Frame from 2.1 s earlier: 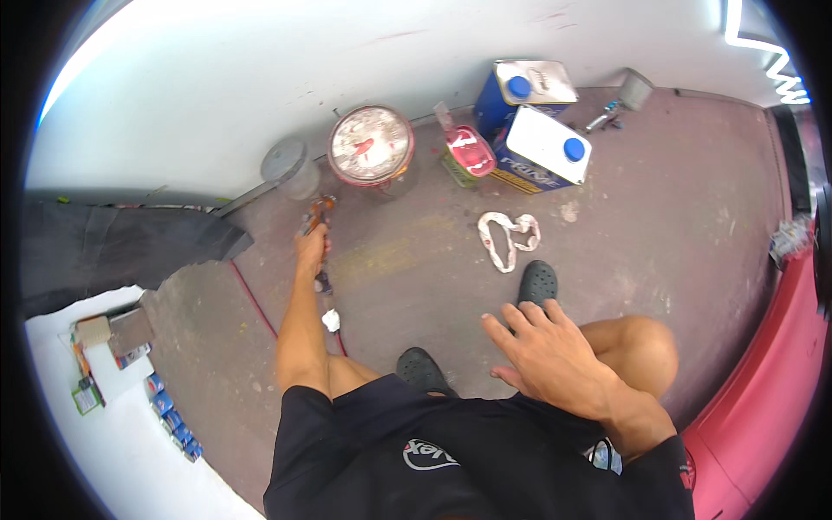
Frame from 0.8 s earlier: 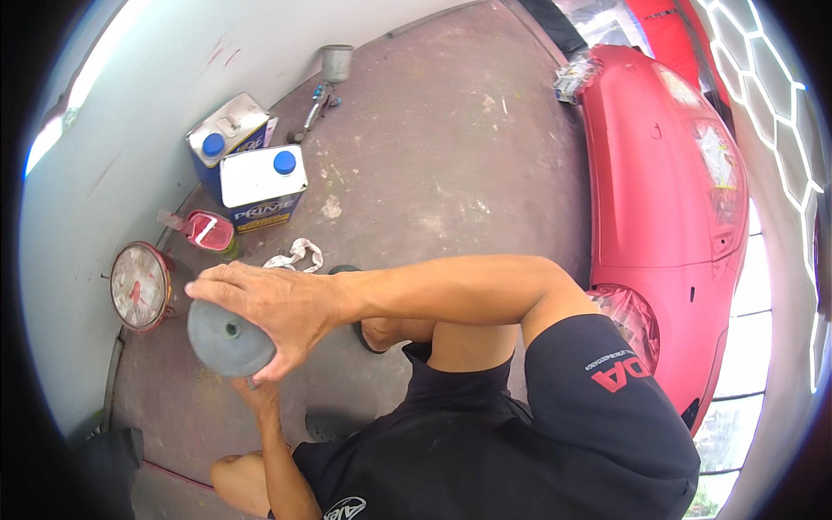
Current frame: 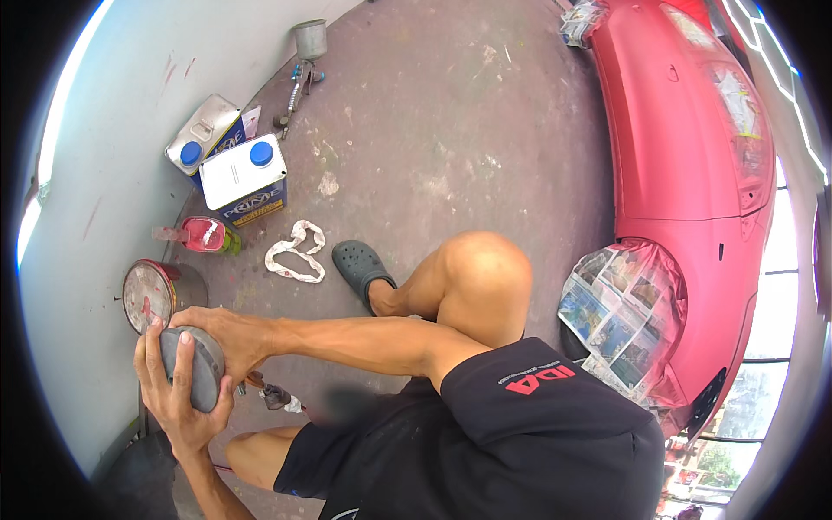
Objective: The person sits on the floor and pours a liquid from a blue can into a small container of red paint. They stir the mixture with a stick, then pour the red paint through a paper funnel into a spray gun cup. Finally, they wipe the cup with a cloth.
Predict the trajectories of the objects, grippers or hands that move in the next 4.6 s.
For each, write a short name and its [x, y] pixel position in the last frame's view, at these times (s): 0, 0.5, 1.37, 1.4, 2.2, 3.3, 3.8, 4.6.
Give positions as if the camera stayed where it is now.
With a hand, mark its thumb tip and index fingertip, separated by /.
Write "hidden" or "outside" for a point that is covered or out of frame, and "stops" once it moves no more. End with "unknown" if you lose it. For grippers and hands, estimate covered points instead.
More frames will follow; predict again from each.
orange spray gun with grey cup: [231, 374] [207, 349] [227, 353] [224, 355] [205, 506] [179, 485] [187, 491] [221, 350]
round grey cup lid: [186, 367] [130, 359] [151, 324] stops
white paper funnel stained red: [251, 121] [251, 121] [251, 121] [251, 121] [251, 121] [251, 121] [246, 107] [213, 89]
left hand: [219, 378]/[180, 333] [133, 357]/[123, 338] [166, 360]/[161, 350] [184, 368]/[170, 354] [205, 489]/[208, 476] [189, 463]/[194, 455] [192, 469]/[194, 463] [245, 365]/[225, 358]
right hand: [223, 393]/[174, 329] [222, 371]/[191, 302] [252, 385]/[197, 307] [250, 388]/[194, 310] [277, 416]/[241, 417] [272, 118]/[272, 111] [257, 119]/[255, 112] [311, 79]/[321, 66]

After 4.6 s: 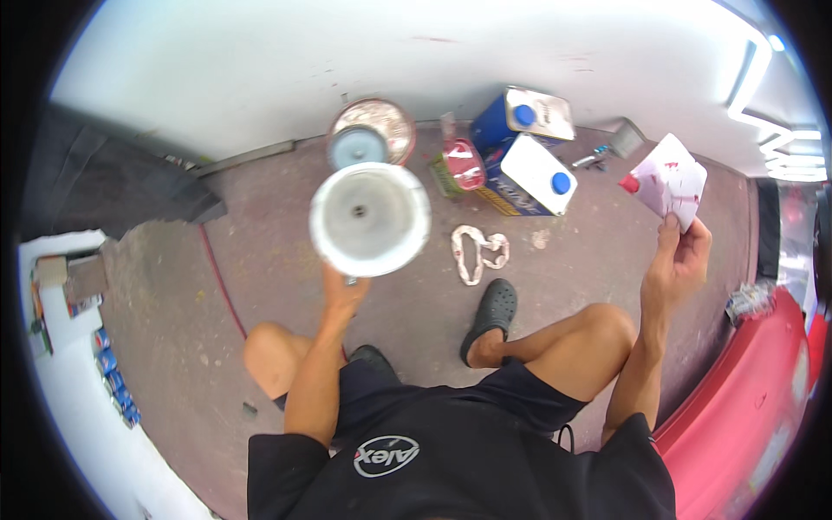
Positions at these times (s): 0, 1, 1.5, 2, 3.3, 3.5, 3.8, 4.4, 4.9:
orange spray gun with grey cup: [364, 234] [348, 332] [348, 332] [347, 332] [293, 238] [295, 240] [291, 245] [310, 230] [328, 254]
white paper funnel stained red: [668, 182] [340, 248] [324, 265] [317, 255] [294, 305] [294, 308] [293, 313] [326, 293] [368, 232]
green open-top can of red paint: [459, 169] [459, 169] [459, 169] [459, 169] [456, 167] [456, 168] [457, 168] [455, 175] [466, 186]
flat paint-stained stirring stick: [449, 131] [449, 131] [487, 149] [486, 194] hidden hidden hidden hidden [537, 189]
left hand: [365, 264]/[359, 242] [355, 287]/[352, 279] [342, 292]/[340, 289] [349, 273]/[345, 286] [329, 307]/[325, 308] [328, 312]/[325, 312] [329, 314]/[325, 312] [338, 311]/[335, 304] [358, 281]/[349, 269]
right hand: [667, 222]/[674, 220] [460, 137]/[472, 128] [480, 134]/[488, 144] [472, 186]/[480, 208] [440, 178]/[490, 167] [439, 181]/[489, 169] [441, 179]/[490, 168] [446, 187]/[487, 169] [465, 214]/[516, 168]

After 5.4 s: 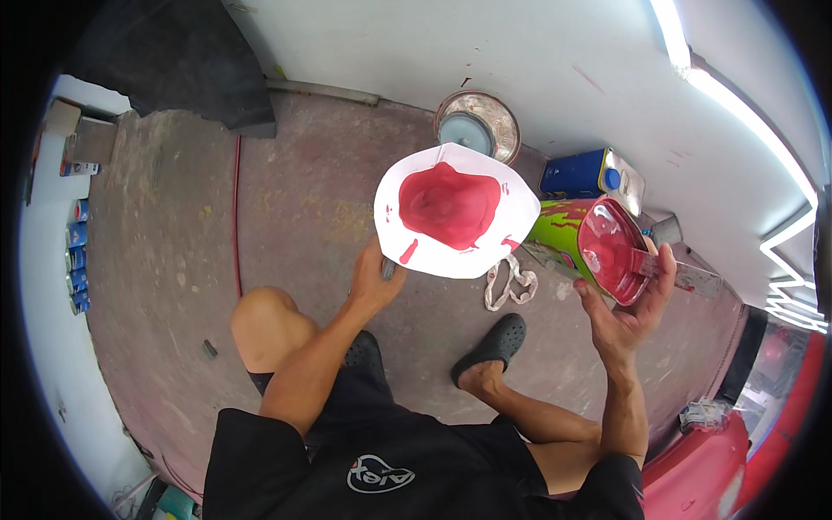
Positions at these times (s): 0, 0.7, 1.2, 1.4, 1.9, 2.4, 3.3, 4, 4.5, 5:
orange spray gun with grey cup: [389, 264] [403, 258] [422, 244] [427, 241] [432, 241] [434, 240] [437, 245] [417, 256] [403, 263] [444, 239]
white paper funnel stained red: [452, 211] [480, 226] [498, 240] [503, 242] [510, 242] [512, 241] [520, 247] [461, 208] [483, 207] [513, 222]
green open-top can of red paint: [591, 244] [587, 311] [586, 314] [585, 316] [584, 314] [582, 303] [590, 316] [567, 288] [592, 313] [696, 344]
flat paint-stained stirring stick: [676, 272] [698, 314] [699, 303] [699, 301] [697, 295] [695, 283] [690, 309] [647, 303] [689, 334] hidden
left hand: [404, 258]/[399, 237] [411, 264]/[405, 229] [426, 266]/[416, 234] [429, 266]/[418, 235] [433, 266]/[422, 236] [434, 269]/[424, 237] [436, 272]/[425, 235] [419, 266]/[412, 241] [421, 258]/[419, 225] [446, 260]/[434, 237]
right hand: [576, 289]/[661, 242] [571, 376]/[679, 288] [584, 373]/[674, 275] [583, 380]/[670, 275] [584, 388]/[673, 269] [587, 382]/[673, 257] [577, 385]/[675, 283] [553, 334]/[635, 275] [597, 368]/[698, 310] unknown

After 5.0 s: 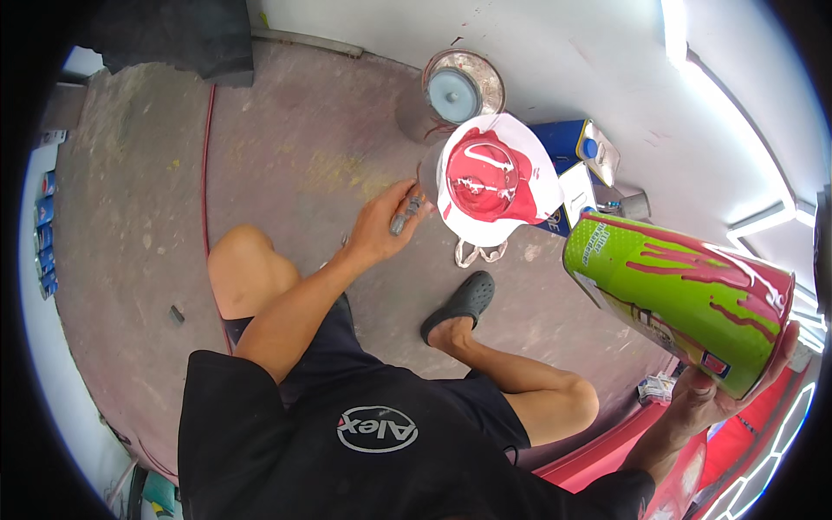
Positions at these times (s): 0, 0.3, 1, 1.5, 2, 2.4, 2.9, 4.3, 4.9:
orange spray gun with grey cup: [424, 191] [437, 193] [442, 197] [444, 197] [445, 197] [443, 197] [444, 198] [432, 187] [402, 212]
white paper funnel stained red: [494, 178] [507, 191] [515, 201] [516, 205] [517, 205] [518, 204] [518, 203] [502, 181] [487, 178]
green open-top can of red paint: [679, 296] [680, 273] [668, 270] [660, 270] [652, 271] [650, 268] [649, 268] [630, 284] [603, 293]
flat paint-stained stirring stick: [806, 333] [812, 338] [811, 324] [801, 316] [797, 314] [798, 309] [796, 306] [760, 308] [707, 303]
right hand: [698, 381]/[787, 321] [708, 369]/[799, 300] [696, 368]/[800, 284] [686, 368]/[793, 278] [679, 369]/[789, 272] [681, 367]/[790, 270] [679, 366]/[788, 269] [655, 370]/[760, 275] [601, 367]/[707, 271]

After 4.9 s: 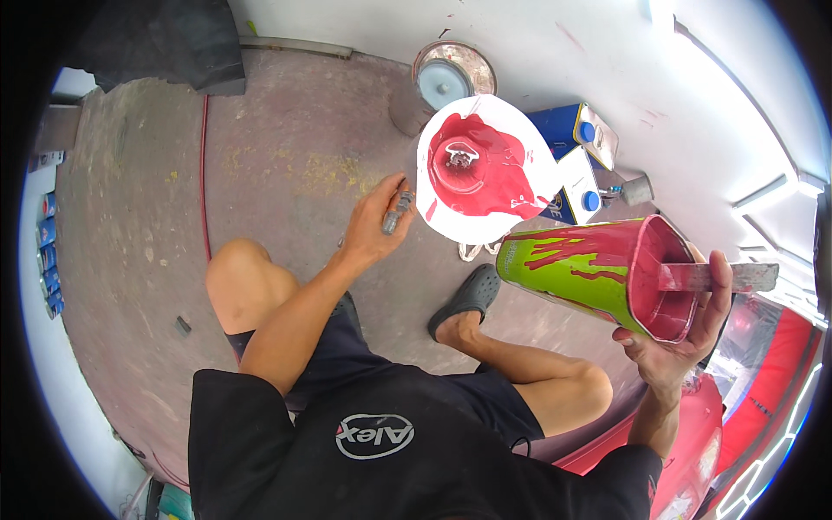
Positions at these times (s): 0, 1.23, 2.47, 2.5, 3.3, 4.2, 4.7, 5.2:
orange spray gun with grey cup: [400, 208] [438, 196] [441, 196] [441, 196] [385, 224] [350, 230] [354, 246] [365, 236]
white paper funnel stained red: [484, 168] [517, 205] [519, 205] [519, 205] [469, 162] [310, 177] [309, 195] [385, 173]
green open-top can of red paint: [608, 274] hidden [583, 254] [582, 254] [561, 226] [532, 117] [524, 116] [527, 109]
flat paint-stained stirring stick: [718, 277] hidden [678, 232] [677, 234] [626, 245] [557, 137] [546, 139] [547, 138]
left hand: [415, 207]/[403, 178] [434, 219]/[423, 188] [426, 225]/[424, 190] [427, 224]/[424, 190] [403, 217]/[400, 186] [359, 201]/[356, 191] [358, 207]/[358, 203] [371, 223]/[370, 207]

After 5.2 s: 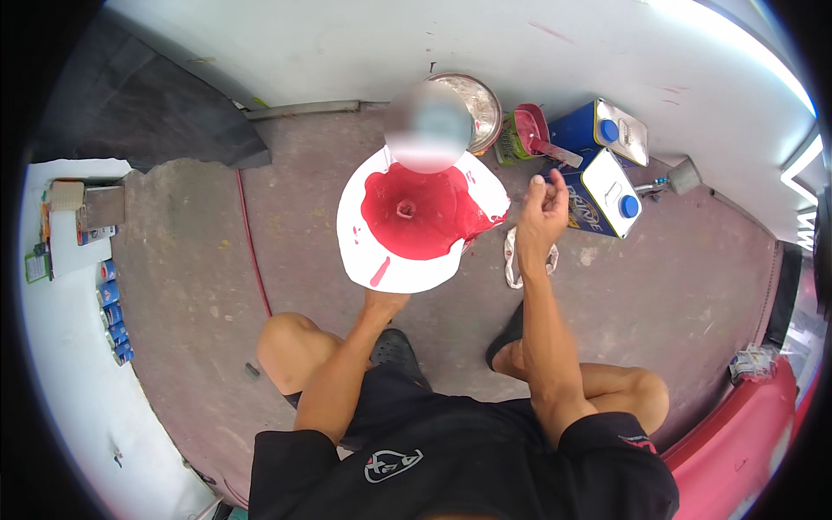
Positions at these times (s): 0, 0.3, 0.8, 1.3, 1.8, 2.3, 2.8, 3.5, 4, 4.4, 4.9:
orange spray gun with grey cup: [403, 282] [409, 275] [421, 238] [426, 255] [456, 224] [435, 249] [419, 267] [396, 222] [401, 247] [406, 269] [422, 258]
white paper funnel stained red: [416, 216] [451, 212] [489, 208] [475, 220] [531, 182] [476, 228] [464, 217] [338, 280] [378, 244] [442, 214] [481, 219]
green open-top can of red paint: [521, 135] [521, 135] [521, 135] [521, 135] [521, 135] [521, 135] [521, 135] [523, 132] [529, 148] [573, 191] [609, 280]
flat paint-stained stirring stick: [555, 152] [555, 152] [555, 152] [555, 152] [555, 152] [555, 152] [555, 152] [556, 152] [575, 169] [654, 207] [722, 270]
left hand: [411, 267]/[408, 251] [425, 262]/[420, 243] [433, 251]/[428, 230] [443, 255]/[431, 230] [450, 251]/[435, 227] [450, 252]/[434, 229] [437, 259]/[431, 241] [391, 276]/[380, 252] [408, 271]/[399, 251] [422, 261]/[418, 243] [438, 259]/[428, 228]
right hand: [533, 177]/[553, 170] [527, 194]/[544, 167] [520, 266]/[573, 189] [532, 176]/[530, 178] [584, 172]/[575, 179] [538, 233]/[535, 222] [592, 231]/[584, 217] [506, 140]/[558, 125] [521, 162]/[567, 137] [574, 224]/[635, 161] [621, 349]/[704, 211]

